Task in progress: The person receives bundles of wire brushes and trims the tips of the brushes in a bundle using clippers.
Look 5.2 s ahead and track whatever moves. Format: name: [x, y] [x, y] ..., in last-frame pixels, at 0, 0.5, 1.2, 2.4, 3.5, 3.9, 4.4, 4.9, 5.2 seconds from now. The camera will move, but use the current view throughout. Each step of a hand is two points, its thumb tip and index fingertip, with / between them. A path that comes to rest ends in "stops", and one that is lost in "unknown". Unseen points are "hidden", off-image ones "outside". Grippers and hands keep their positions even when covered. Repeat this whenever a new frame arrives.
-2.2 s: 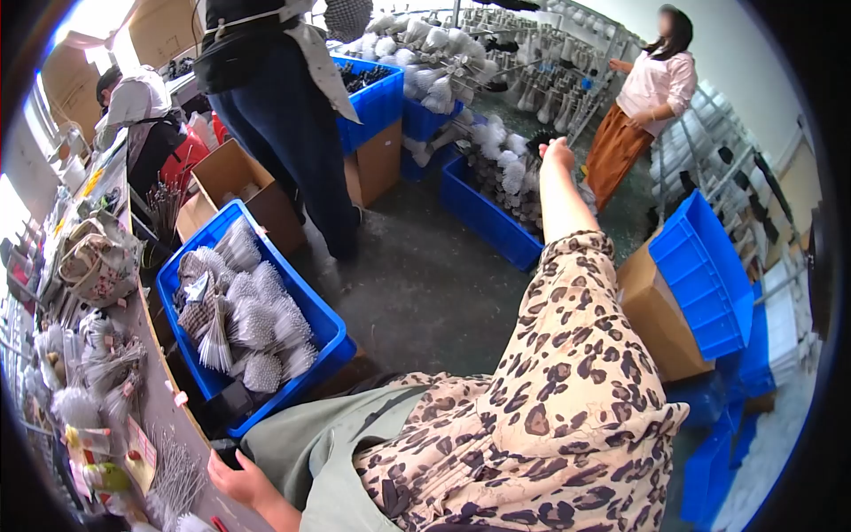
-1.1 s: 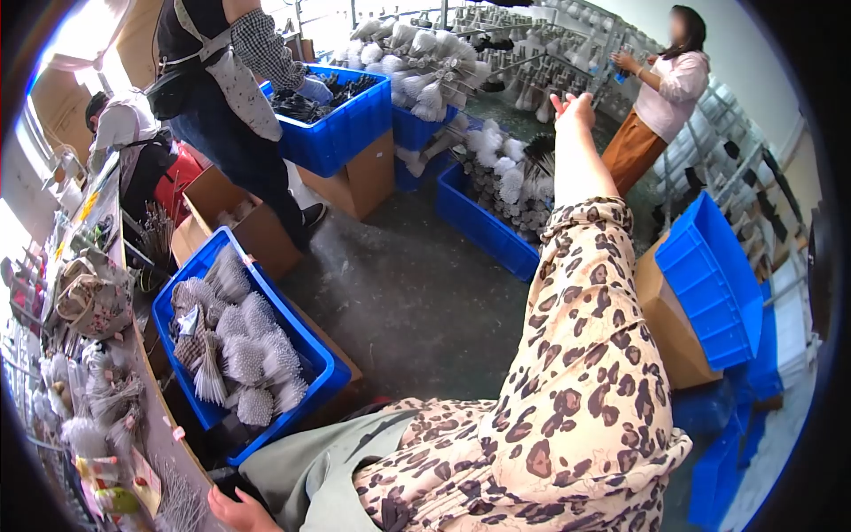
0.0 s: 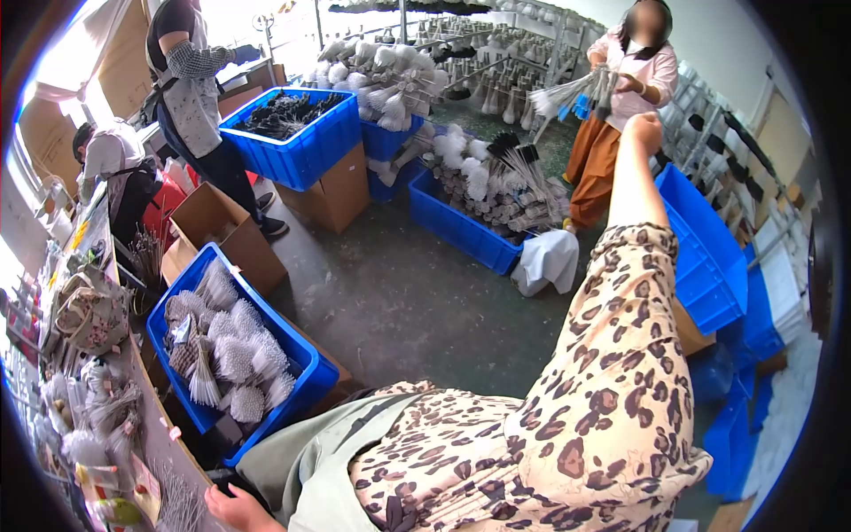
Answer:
metal rod holder strung with brush bundles: [585, 88] [585, 88] [528, 162] [232, 281] outside outside outside hidden hidden
left hand: [229, 494]/[216, 493] [227, 491]/[214, 491] [225, 489]/[214, 488] [264, 423]/[282, 420] outside outside outside unknown
right hand: [654, 114]/[644, 121] [578, 126]/[560, 169] [530, 135]/[527, 134] [222, 261]/[221, 271] [182, 477]/[182, 473] outside unknown

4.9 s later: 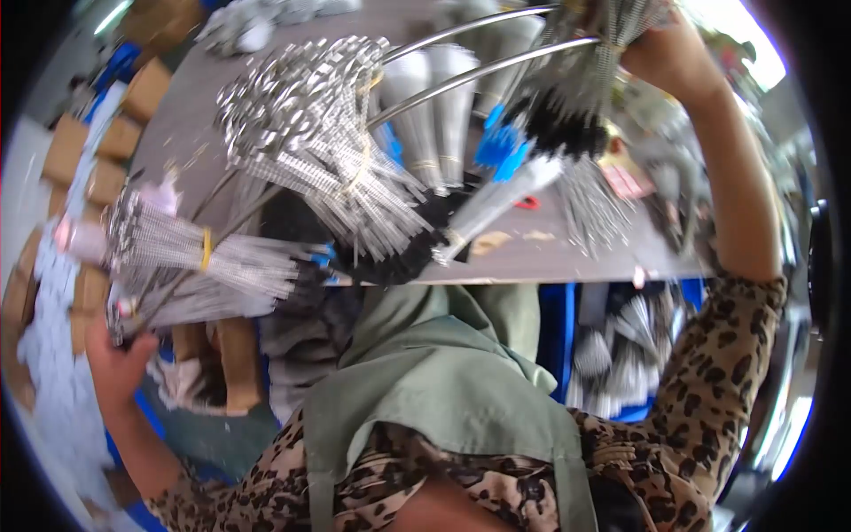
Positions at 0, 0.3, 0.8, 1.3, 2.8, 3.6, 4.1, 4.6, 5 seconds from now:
metal rod holder strung with brush bundles: [359, 113] [225, 104] [117, 346] [181, 409] [206, 352] [189, 319] [188, 322] [188, 315] [191, 325]
left hand: [149, 338]/[132, 307] [103, 314]/[94, 294] [116, 420]/[106, 409] [160, 447]/[150, 441] [181, 376]/[179, 369] [219, 363]/[212, 365] [215, 331]/[211, 335] [199, 307]/[203, 310] [218, 321]/[205, 320]
right hand: [580, 16]/outside outside [104, 306]/[92, 300] [196, 405]/[189, 395] [247, 320]/[247, 313] [224, 274]/[222, 266] [270, 335]/[270, 331] [306, 343]/[309, 341] [316, 362]/[317, 358]

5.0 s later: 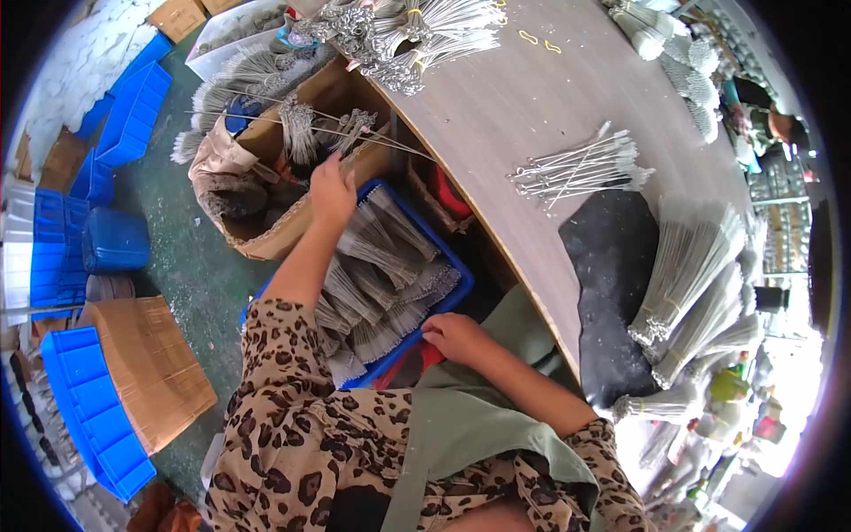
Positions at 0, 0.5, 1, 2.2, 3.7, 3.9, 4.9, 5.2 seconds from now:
bundle of white-bristled wire brushes: [661, 403] [661, 403] [661, 403] [678, 408] [524, 383] [526, 387] [514, 377] [510, 370]
red-handled clippers: hidden hidden [655, 414] [655, 414] [592, 434] stops
left hand: [353, 172]/[341, 154] [432, 332]/[438, 321] [449, 379]/[465, 355] [655, 435]/[692, 407] [540, 407]/[550, 394] [540, 412]/[551, 399] [527, 399]/[535, 388] [528, 393]/[535, 381]
right hand: [427, 336]/[427, 331] outside outside outside [560, 481]/[608, 423] [556, 477]/[606, 424] stops

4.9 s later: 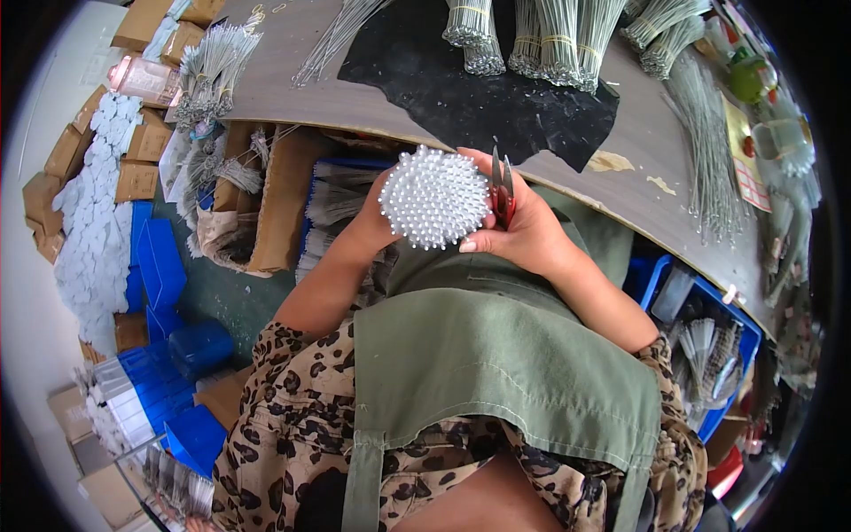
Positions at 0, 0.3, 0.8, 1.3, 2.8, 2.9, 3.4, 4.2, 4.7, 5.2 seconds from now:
bundle of white-bristled wire brushes: [433, 198] [429, 195] [427, 192] [421, 179] [423, 156] [421, 161] [414, 160] [408, 166] [428, 126] [493, 115]
red-handled clippers: [501, 190] [501, 187] [500, 184] [488, 173] [501, 150] [498, 153] [492, 151] [568, 91] [575, 71] [581, 54]
left hand: [435, 203]/[444, 191] [438, 199]/[443, 186] [436, 195]/[435, 181] [444, 174]/[460, 164] [433, 188]/[425, 145] [430, 180]/[424, 142] [428, 181]/[422, 142] [508, 188]/[502, 133] [499, 153]/[502, 132] [512, 156]/[515, 143]
right hand: [463, 253]/[465, 158] [463, 248]/[464, 155] [460, 246]/[464, 150] [448, 237]/[451, 140] [447, 210]/[459, 119] [446, 215]/[456, 122] [439, 208]/[449, 123] [509, 98]/[506, 75] [579, 49]/[555, 39] [541, 57]/[550, 70]

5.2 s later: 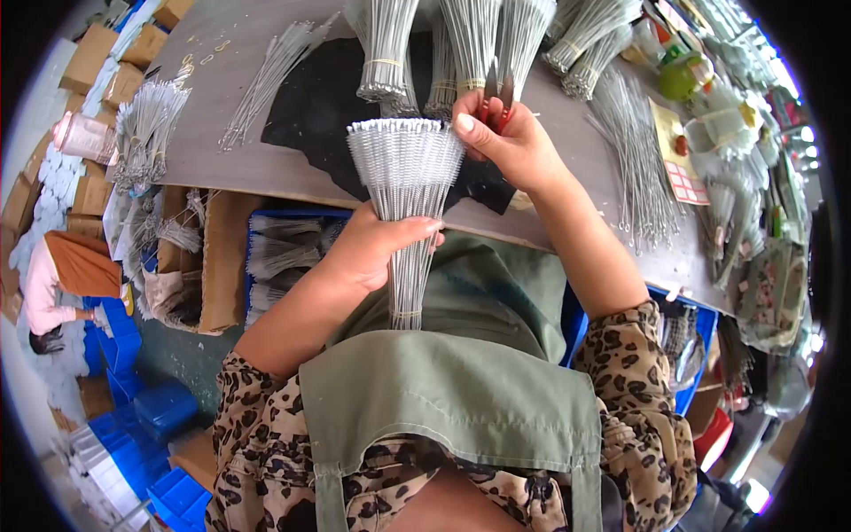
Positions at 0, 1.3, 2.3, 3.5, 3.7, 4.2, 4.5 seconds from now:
bundle of white-bristled wire brushes: [407, 202] [407, 213] [398, 216] [393, 224] [392, 225] stops
red-handled clippers: [497, 104] [511, 118] [503, 107] [492, 122] [496, 117] [506, 112] [493, 118]
left hand: [431, 224]/[434, 207] [427, 238]/[438, 219] [419, 237]/[425, 216] [413, 245]/[415, 220] [412, 247]/[414, 222] [409, 254]/[411, 228] [409, 256]/[411, 230]
right hand: [454, 121]/[464, 130] [477, 140]/[476, 148] [465, 140]/[461, 135] [466, 161]/[444, 134] [468, 160]/[448, 138] [468, 153]/[466, 148] [460, 156]/[456, 147]

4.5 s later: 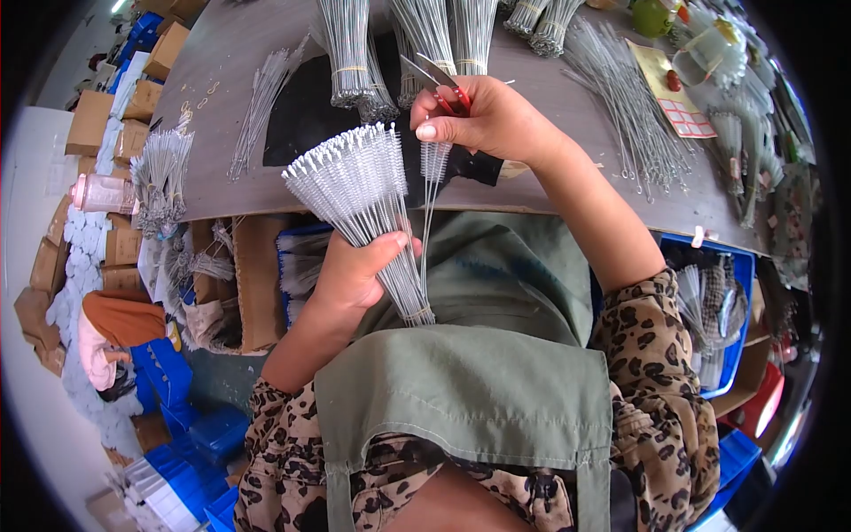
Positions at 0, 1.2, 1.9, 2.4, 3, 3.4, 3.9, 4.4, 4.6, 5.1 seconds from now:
red-handled clippers: [444, 90] [463, 82] [443, 87] [446, 94] [450, 87] [435, 86] [454, 137] [430, 181] stops
left hand: [399, 239]/[398, 214] [397, 236]/[392, 200] [408, 235]/[411, 212] [407, 224]/[405, 208] [397, 223]/[396, 205] [403, 226]/[402, 201] [399, 222]/[400, 203] [404, 225]/[404, 205] stops
right hand: [420, 134]/[419, 127] [439, 119]/[428, 116] [420, 133]/[418, 125] [420, 129]/[412, 121] [428, 116]/[430, 121] [418, 103]/[432, 122] [461, 163]/[456, 170] [442, 193]/[439, 226] [445, 194]/[443, 225] [443, 195]/[447, 221]

